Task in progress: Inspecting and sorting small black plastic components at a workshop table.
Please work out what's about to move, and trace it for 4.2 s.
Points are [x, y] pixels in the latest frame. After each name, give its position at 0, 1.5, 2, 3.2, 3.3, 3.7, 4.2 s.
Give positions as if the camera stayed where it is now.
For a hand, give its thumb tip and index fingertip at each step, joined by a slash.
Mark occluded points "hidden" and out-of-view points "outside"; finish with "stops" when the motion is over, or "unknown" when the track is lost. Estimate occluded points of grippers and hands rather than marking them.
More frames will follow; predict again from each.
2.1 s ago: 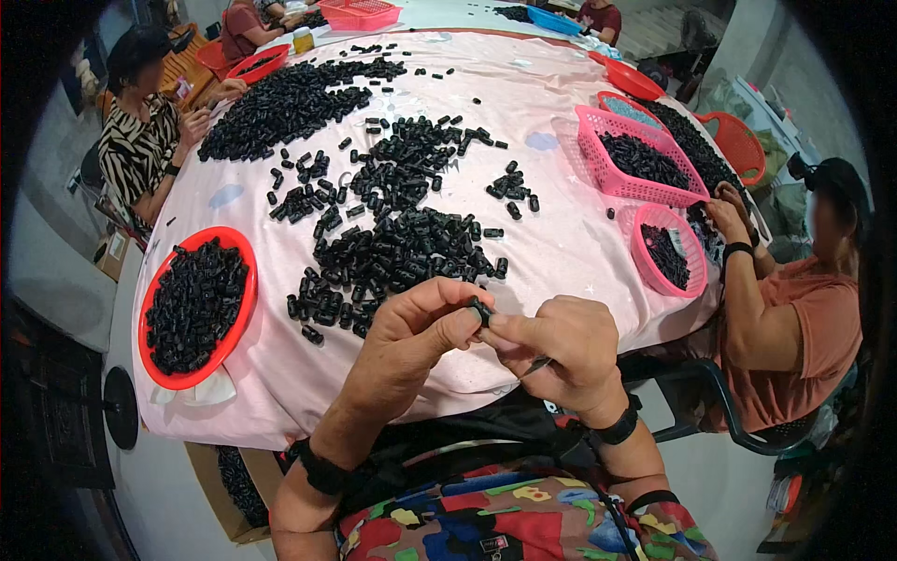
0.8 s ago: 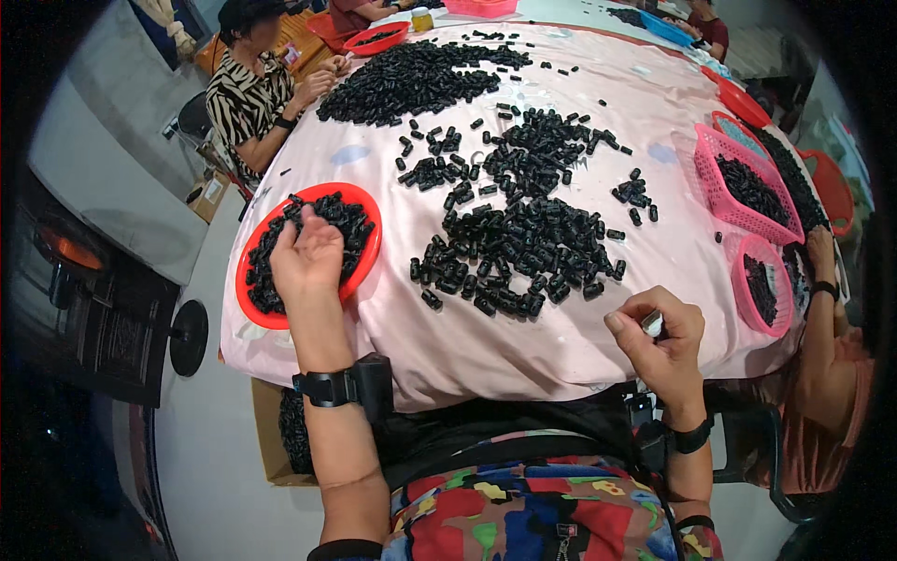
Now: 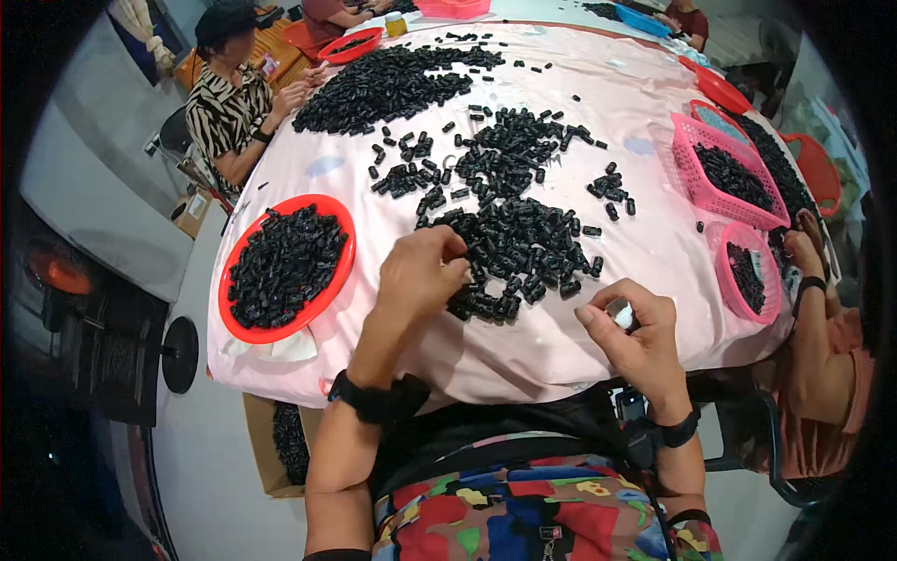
left hand: [462, 264]/[456, 252] [562, 310]/[574, 302] [566, 308]/[584, 320] [575, 317]/[584, 321] [576, 319]/[586, 322] [568, 318]/[588, 302] [566, 321]/[585, 304]
right hand: [586, 313]/[595, 312] [582, 339]/[587, 300] [579, 344]/[583, 296] [594, 324]/[587, 303] [596, 319]/[586, 301] [575, 349]/[605, 331] [562, 356]/[603, 330]

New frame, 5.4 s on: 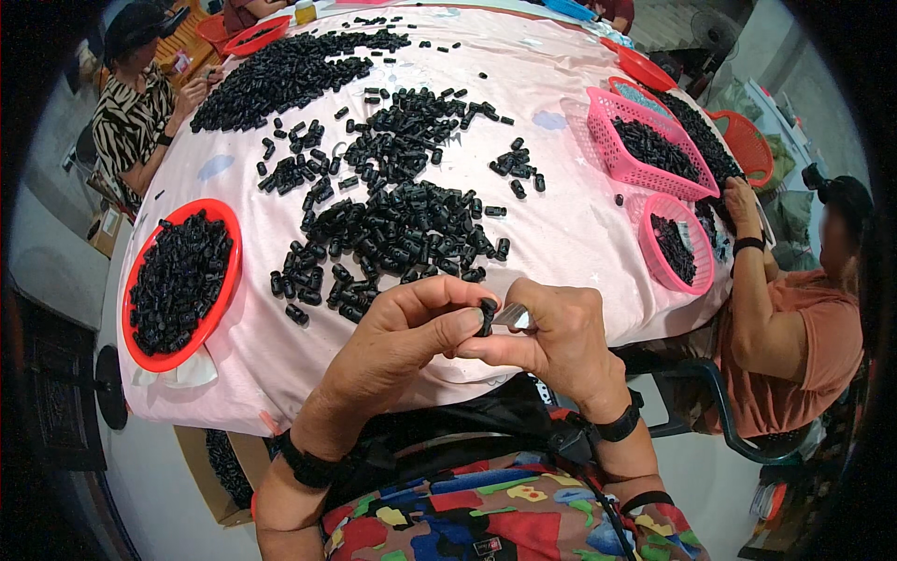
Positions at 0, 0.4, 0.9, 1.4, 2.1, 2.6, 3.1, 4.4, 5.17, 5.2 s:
small metal trimming knife: [516, 317] [541, 326] [549, 322] [539, 335] [518, 314] [510, 309] [506, 315] [533, 311] [518, 279] [512, 275]
left hand: [469, 319]/[485, 302] [468, 312]/[484, 293] [462, 307]/[481, 285] [460, 303]/[483, 286] [463, 303]/[491, 280] [466, 307]/[490, 290] [467, 308]/[492, 290] [462, 304]/[481, 282] [198, 217]/[200, 212] [180, 223]/[180, 219]
right hand: [467, 353]/[519, 324] [486, 339]/[504, 286] [494, 328]/[505, 301] [481, 334]/[487, 290] [466, 346]/[496, 309] [460, 343]/[498, 310] [458, 345]/[497, 311] [474, 332]/[505, 297] [490, 272]/[490, 271] [490, 271]/[490, 269]

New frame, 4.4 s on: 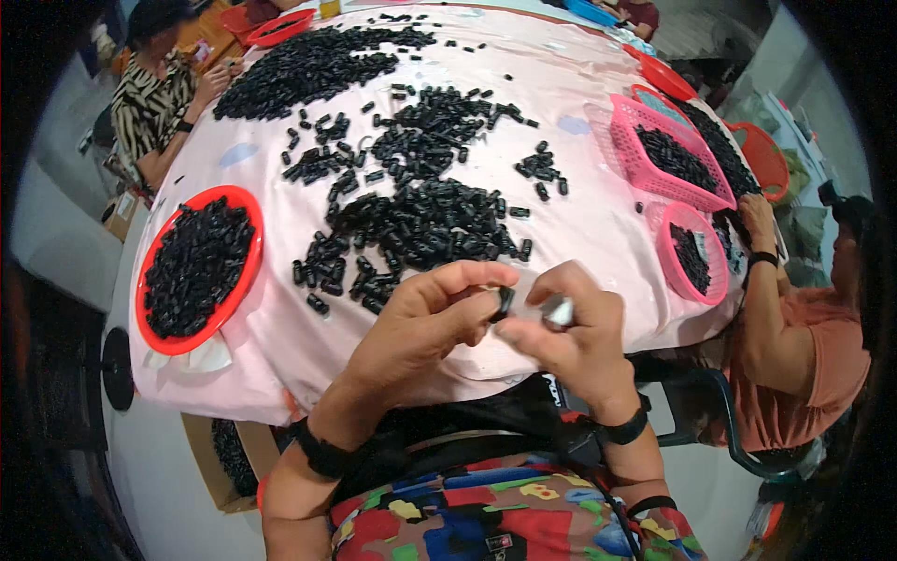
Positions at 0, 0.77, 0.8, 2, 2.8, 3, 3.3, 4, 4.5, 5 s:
small metal trimming knife: [558, 311] [544, 280] [538, 275] [528, 246] [538, 263] [535, 264] [528, 280] [563, 298] [566, 300] [569, 295]
small black plastic component: hidden hidden hidden hidden hidden [396, 267] [421, 244] [501, 308] stops
left hand: [490, 301]/[508, 281] [223, 202]/[225, 197] [204, 207]/[204, 203] [379, 271]/[381, 246] [392, 270]/[395, 257] [392, 274]/[396, 261] [413, 245]/[424, 236] [488, 303]/[514, 301] [488, 302]/[510, 300] [495, 294]/[515, 293]
right hand: [500, 330]/[531, 297] [517, 272]/[517, 271] [517, 271]/[516, 269] [531, 256]/[524, 246] [536, 277]/[528, 268] [535, 278]/[527, 275] [519, 299]/[520, 292] [515, 315]/[515, 283] [522, 311]/[516, 292] [524, 304]/[514, 281]

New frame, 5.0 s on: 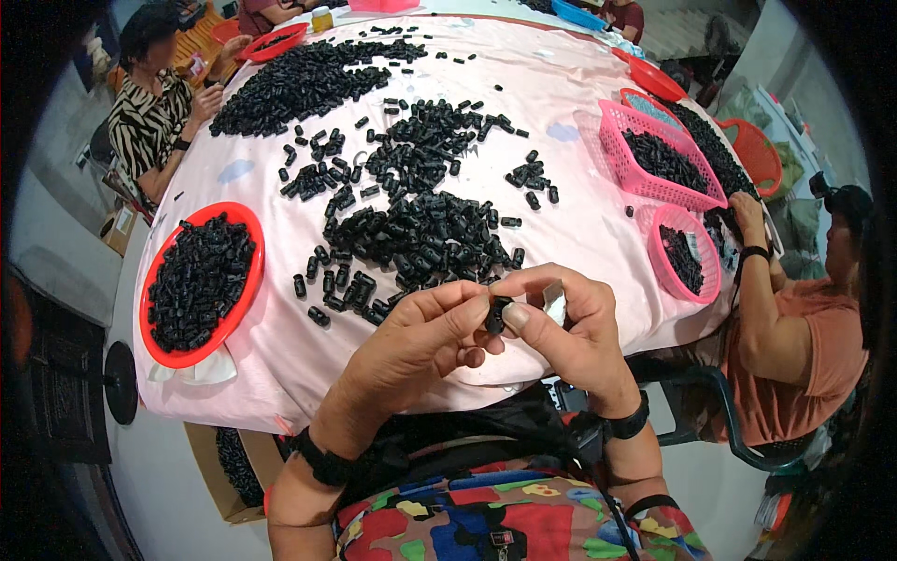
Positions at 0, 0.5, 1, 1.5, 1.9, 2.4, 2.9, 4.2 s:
small metal trimming knife: [555, 300] [562, 294] [562, 298] [561, 301] [530, 307] [527, 310] [525, 313] [548, 315]
left hand: [483, 303]/[504, 301] [487, 320]/[497, 302] [486, 319]/[498, 298] [479, 304]/[498, 292] [476, 310]/[501, 294] [480, 308]/[502, 296] [483, 307]/[502, 297] [467, 290]/[485, 283]
right hand: [512, 311]/[502, 289] [521, 306]/[509, 288] [516, 314]/[509, 287] [506, 326]/[524, 299] [482, 349]/[513, 309] [482, 349]/[519, 314] [481, 348]/[520, 315] [515, 321]/[503, 288]

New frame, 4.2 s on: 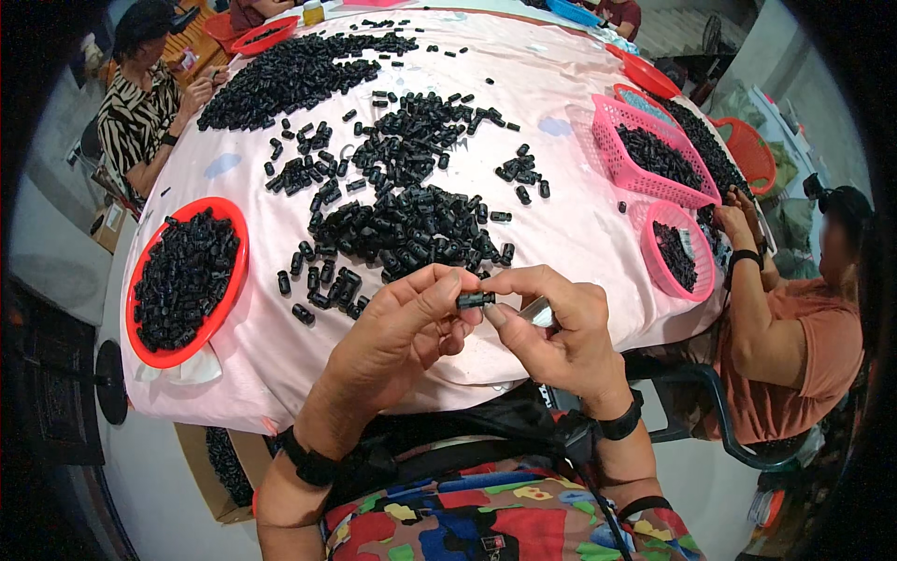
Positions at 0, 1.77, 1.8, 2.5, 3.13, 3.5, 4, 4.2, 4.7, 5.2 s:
small metal trimming knife: [538, 313] [512, 306] [512, 307] [511, 308] [509, 309] [511, 310] [511, 310] [506, 313] [508, 316] [547, 297]
left hand: [454, 287]/[474, 279] [467, 295]/[497, 281] [466, 295]/[498, 281] [467, 298]/[494, 288] [467, 297]/[492, 288] [468, 302]/[491, 289] [473, 295]/[492, 283] [470, 298]/[489, 286] [466, 299]/[487, 285] [475, 302]/[489, 288]
right hand: [504, 319]/[492, 285] [466, 345]/[501, 308] [466, 344]/[501, 308] [467, 343]/[502, 310] [465, 344]/[501, 314] [467, 344]/[502, 313] [465, 344]/[502, 313] [462, 345]/[499, 314] [466, 345]/[497, 310] [495, 304]/[499, 285]

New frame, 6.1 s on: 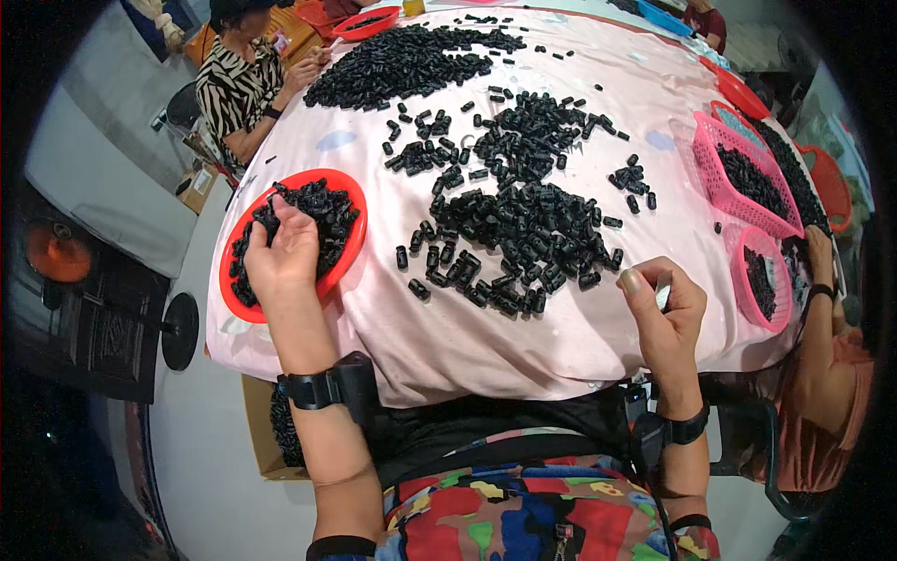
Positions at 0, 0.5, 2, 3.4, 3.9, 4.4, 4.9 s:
small metal trimming knife: [662, 296] [658, 294] [649, 302] [624, 310] [622, 310] [622, 311] [651, 317]
small black plastic component: [419, 289] [421, 293] [599, 304] stops
left hand: [256, 218]/[275, 198] [417, 287]/[403, 276] [586, 298]/[600, 296] [588, 299]/[611, 294] [590, 299]/[610, 292] [589, 302]/[608, 296] [588, 294]/[603, 288]
right hand: [629, 273]/[629, 282] [626, 280]/[625, 287] [611, 297]/[603, 281] [580, 343]/[614, 316] [580, 340]/[618, 315] [577, 341]/[624, 322] [607, 325]/[622, 290]

